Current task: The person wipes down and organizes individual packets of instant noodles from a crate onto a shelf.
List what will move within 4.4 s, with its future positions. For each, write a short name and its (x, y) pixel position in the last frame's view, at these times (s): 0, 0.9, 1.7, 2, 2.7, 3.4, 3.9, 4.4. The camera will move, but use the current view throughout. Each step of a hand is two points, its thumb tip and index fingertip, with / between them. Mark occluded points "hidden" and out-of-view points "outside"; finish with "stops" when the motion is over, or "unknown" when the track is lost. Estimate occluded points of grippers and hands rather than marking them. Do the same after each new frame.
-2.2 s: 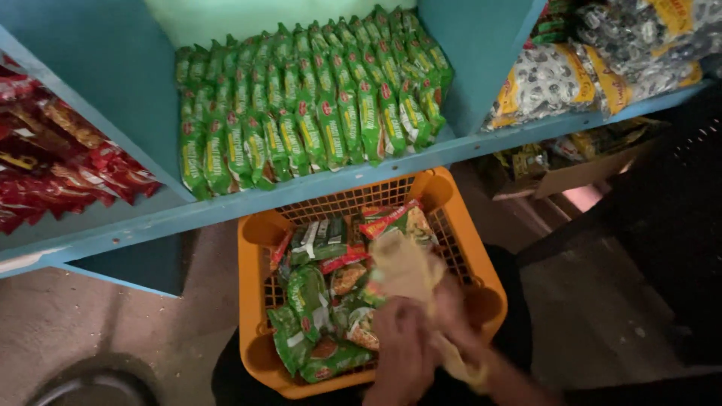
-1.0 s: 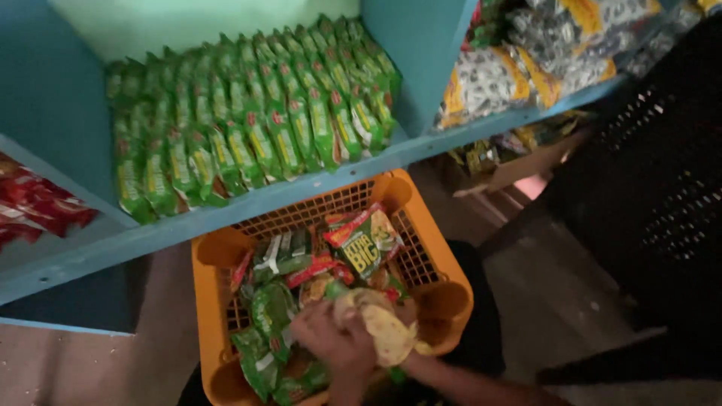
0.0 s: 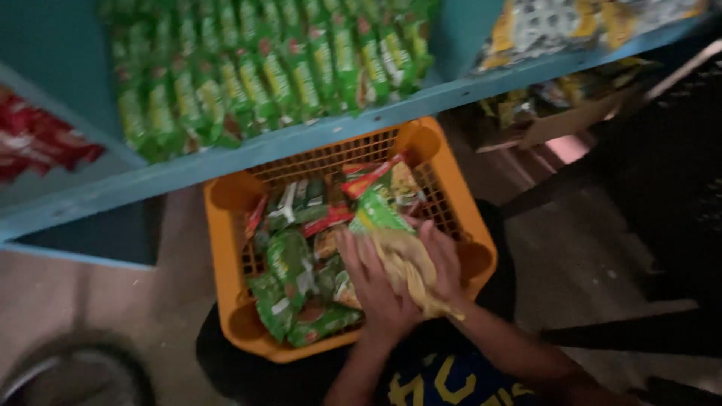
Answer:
yellow wiping cloth: (406, 265) (375, 263) (388, 251) (365, 239) (334, 242) (360, 234) (356, 244) (392, 262)
green instant noodle packet: (389, 231) (392, 202) (365, 213) (388, 245) (375, 246) (388, 246) (381, 214) (382, 215)
left hand: (402, 269)/(370, 236) (358, 267)/(337, 234) (396, 250)/(374, 216) (342, 216)/(341, 194) (321, 222)/(307, 199) (345, 236)/(325, 207) (373, 252)/(332, 234) (391, 268)/(382, 254)
right hand: (431, 223)/(399, 222) (456, 194)/(419, 189) (411, 224)/(389, 217) (405, 232)/(386, 231) (410, 220)/(384, 223) (414, 216)/(387, 222) (425, 202)/(394, 208) (432, 197)/(406, 209)

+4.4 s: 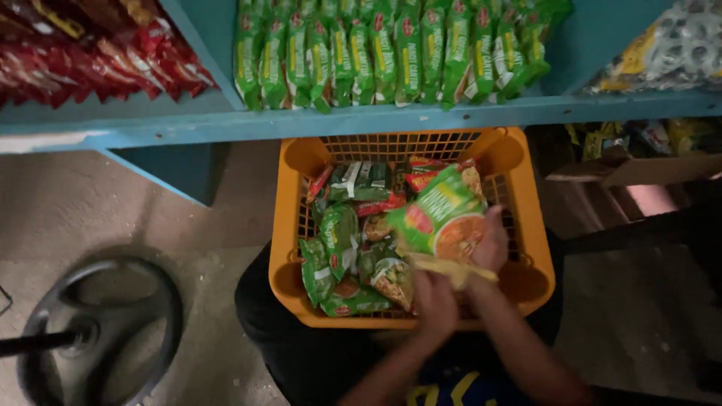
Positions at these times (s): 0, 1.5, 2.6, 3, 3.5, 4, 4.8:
yellow wiping cloth: (442, 267) (435, 211) (433, 204) (455, 243) (415, 233) (410, 209) (445, 240)
green instant noodle packet: (443, 219) (483, 228) (473, 229) (455, 205) (447, 225) (447, 232) (452, 211)
left hand: (440, 273)/(433, 256) (459, 252)/(456, 220) (450, 233)/(430, 195) (468, 269)/(437, 225) (422, 255)/(408, 205) (411, 215)/(399, 182) (472, 287)/(466, 248)
right hand: (501, 213)/(469, 218) (472, 245)/(466, 239) (481, 236)/(462, 221) (487, 230)/(442, 222) (487, 218)/(446, 196) (484, 224)/(447, 207) (490, 220)/(449, 217)

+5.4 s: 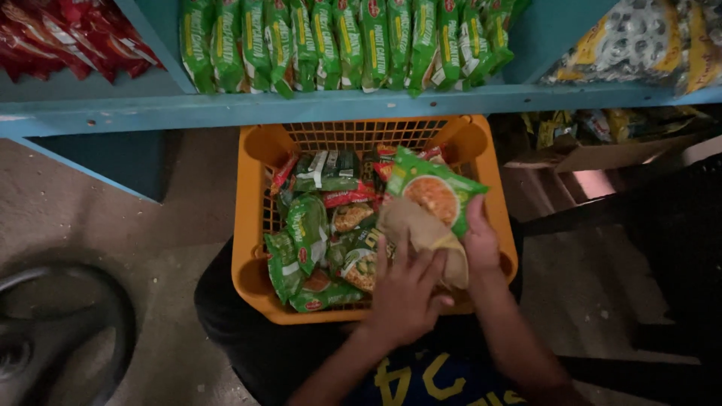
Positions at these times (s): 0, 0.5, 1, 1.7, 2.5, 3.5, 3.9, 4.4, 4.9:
yellow wiping cloth: (425, 235) (431, 225) (395, 197) (395, 206) (377, 195) (434, 246) (410, 224) (388, 193) (403, 236)
green instant noodle packet: (433, 195) (434, 187) (427, 243) (430, 232) (416, 246) (412, 203) (422, 188) (426, 238) (396, 189)
left hand: (458, 298)/(443, 247) (470, 284)/(450, 229) (416, 221)/(393, 177) (426, 231)/(391, 189) (387, 202)/(369, 182) (427, 268)/(430, 254) (440, 294)/(414, 246) (415, 227)/(399, 196) (433, 259)/(402, 214)
right hand: (480, 195)/(436, 189) (480, 200)/(438, 192) (458, 228)/(418, 217) (456, 227)/(409, 217) (458, 233)/(413, 222) (470, 232)/(420, 217) (469, 227)/(423, 214) (436, 244)/(403, 240) (425, 251)/(418, 228)

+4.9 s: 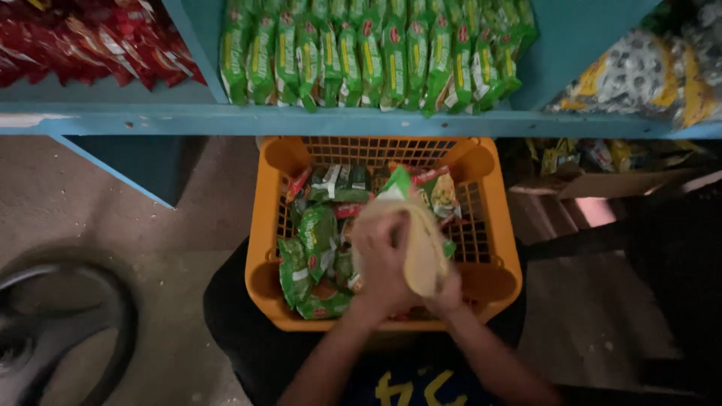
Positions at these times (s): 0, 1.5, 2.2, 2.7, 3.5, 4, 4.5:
yellow wiping cloth: (415, 242) (394, 196) (404, 285) (387, 226) (398, 292) (411, 235) (422, 284)
green instant noodle packet: (406, 201) (431, 242) (415, 219) (428, 225) (416, 244) (417, 215) (425, 256)
left hand: (443, 267)/(416, 221) (439, 267)/(427, 223) (439, 265)/(436, 209) (436, 256)/(421, 206) (376, 232)/(386, 232) (455, 264)/(436, 229) (406, 215)/(411, 208)
right hand: (432, 263)/(425, 241) (446, 256)/(417, 249) (450, 237)/(416, 227) (461, 233)/(430, 226) (459, 233)/(441, 223) (461, 257)/(453, 222) (441, 250)/(439, 250)

